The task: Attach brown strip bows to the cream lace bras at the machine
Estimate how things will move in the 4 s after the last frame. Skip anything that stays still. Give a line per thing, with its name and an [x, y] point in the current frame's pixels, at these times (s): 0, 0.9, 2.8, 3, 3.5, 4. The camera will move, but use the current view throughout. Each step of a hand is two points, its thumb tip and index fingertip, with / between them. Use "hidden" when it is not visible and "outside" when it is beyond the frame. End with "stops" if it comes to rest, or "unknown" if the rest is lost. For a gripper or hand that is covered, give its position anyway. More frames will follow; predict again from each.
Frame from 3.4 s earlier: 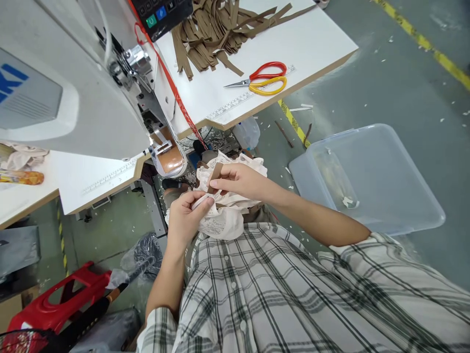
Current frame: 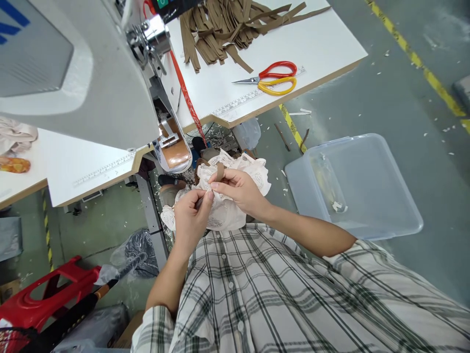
cream lace bra: [228, 199] [216, 195] [213, 194] [221, 198] [222, 208] [225, 208]
brown fabric strip: [218, 175] [212, 167] [293, 149] [264, 124] [238, 190] [247, 199]
left hand: [211, 193]/[211, 201] [204, 196]/[205, 202] [157, 188]/[160, 187] [180, 192]/[179, 186] [199, 194]/[203, 186] [209, 192]/[212, 202]
right hand: [210, 185]/[209, 183] [201, 179]/[202, 173] [423, 52]/[395, 77] [341, 65]/[323, 86] [222, 181]/[223, 182] [222, 189]/[222, 186]

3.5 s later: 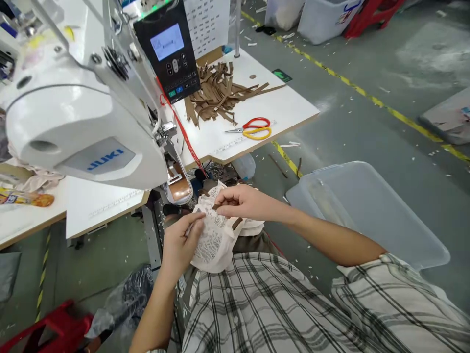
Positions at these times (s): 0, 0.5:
brown fabric strip: [231, 218] [240, 225]
left hand: [200, 222]/[204, 215] [209, 219]/[211, 228]

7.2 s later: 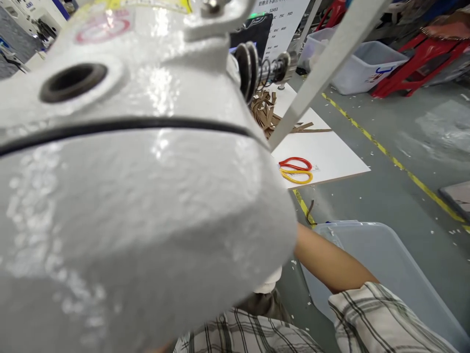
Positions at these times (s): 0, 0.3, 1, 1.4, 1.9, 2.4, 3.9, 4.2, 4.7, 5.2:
red and yellow handled scissors: [292, 171] [292, 171] [292, 171] [292, 171] [292, 171] [292, 171] [289, 178] [293, 239] [244, 295] [247, 294]
cream lace bra: [270, 279] [266, 278] [233, 261] [242, 284] [251, 296] [248, 300] [232, 293] [219, 310] [218, 311] [221, 307]
brown fabric strip: hidden hidden hidden [239, 233] [245, 250] [239, 251] hidden hidden [183, 273] [187, 274]
left hand: [204, 236]/[206, 237] [200, 239]/[203, 238] [188, 242]/[190, 240] [222, 274]/[220, 267] [238, 284]/[238, 286] [236, 283]/[236, 286] [170, 297]/[175, 294] [183, 293]/[192, 289] [191, 297]/[199, 291] [195, 297]/[204, 291]

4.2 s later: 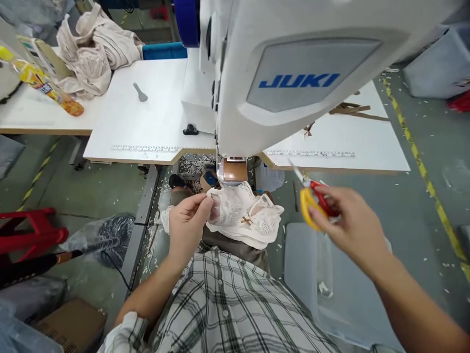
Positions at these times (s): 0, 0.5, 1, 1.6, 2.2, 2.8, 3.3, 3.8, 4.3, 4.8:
red and yellow handled scissors: [311, 192] [258, 217] [261, 216] [268, 215] [256, 217] [258, 215] [254, 216] [252, 216] [254, 216] [258, 221]
left hand: [212, 198]/[217, 201] [218, 202]/[223, 202] [220, 204]/[226, 204] [215, 200]/[220, 204] [215, 202]/[221, 203] [215, 201]/[219, 201] [212, 201]/[217, 206] [211, 201]/[216, 203] [213, 202]/[216, 204] [215, 199]/[212, 198]
right hand: [308, 201]/[308, 186] [264, 228]/[250, 213] [278, 226]/[254, 212] [272, 227]/[266, 209] [267, 224]/[256, 212] [280, 223]/[257, 211] [281, 224]/[252, 212] [270, 224]/[249, 211] [271, 224]/[252, 212] [262, 233]/[254, 211]

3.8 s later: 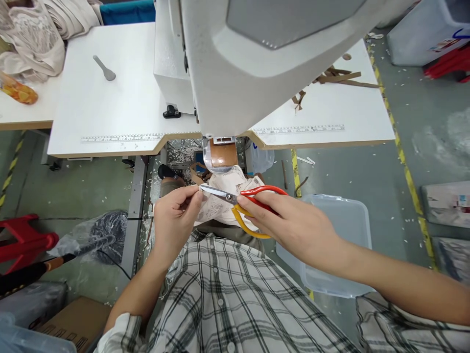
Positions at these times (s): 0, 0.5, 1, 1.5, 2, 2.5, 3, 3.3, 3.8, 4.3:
red and yellow handled scissors: [244, 204] [246, 204] [249, 209] [232, 209] [233, 205] [235, 207] [236, 211] [243, 205] [240, 206] [226, 202]
brown fabric strip: [196, 177] [197, 177] [199, 176] [198, 176] [198, 174] [200, 175] [201, 177] [198, 179] [213, 194] [211, 209]
left hand: [198, 193]/[204, 193] [200, 193]/[205, 195] [202, 190]/[200, 189] [202, 189]/[201, 187] [204, 188]/[203, 187] [205, 190]/[205, 189] [206, 191]/[204, 190] [207, 195]/[204, 194] [220, 214]/[218, 222] [225, 220]/[223, 214]
right hand: [263, 211]/[241, 199] [265, 211]/[244, 200] [256, 221]/[246, 198] [238, 223]/[232, 201] [240, 216]/[234, 198] [244, 218]/[235, 202] [249, 220]/[238, 202] [255, 217]/[247, 197] [238, 220]/[238, 193] [225, 214]/[222, 187]

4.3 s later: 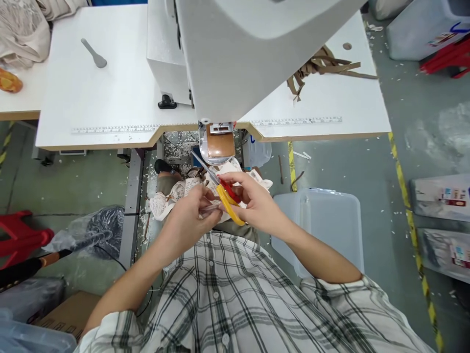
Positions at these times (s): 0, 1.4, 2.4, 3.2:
red and yellow handled scissors: [222, 189] [264, 201] [269, 196] [327, 82]
cream lace bra: [213, 188] [231, 188] [233, 190] [243, 191]
brown fabric strip: [208, 201] [209, 184] [221, 198] hidden
left hand: [222, 211]/[219, 206] [216, 200]/[212, 200] [216, 198]/[211, 197] [237, 176]/[232, 191]
right hand: [222, 206]/[219, 179] [272, 207]/[257, 197] [276, 203]/[262, 192] [257, 182]/[242, 177]

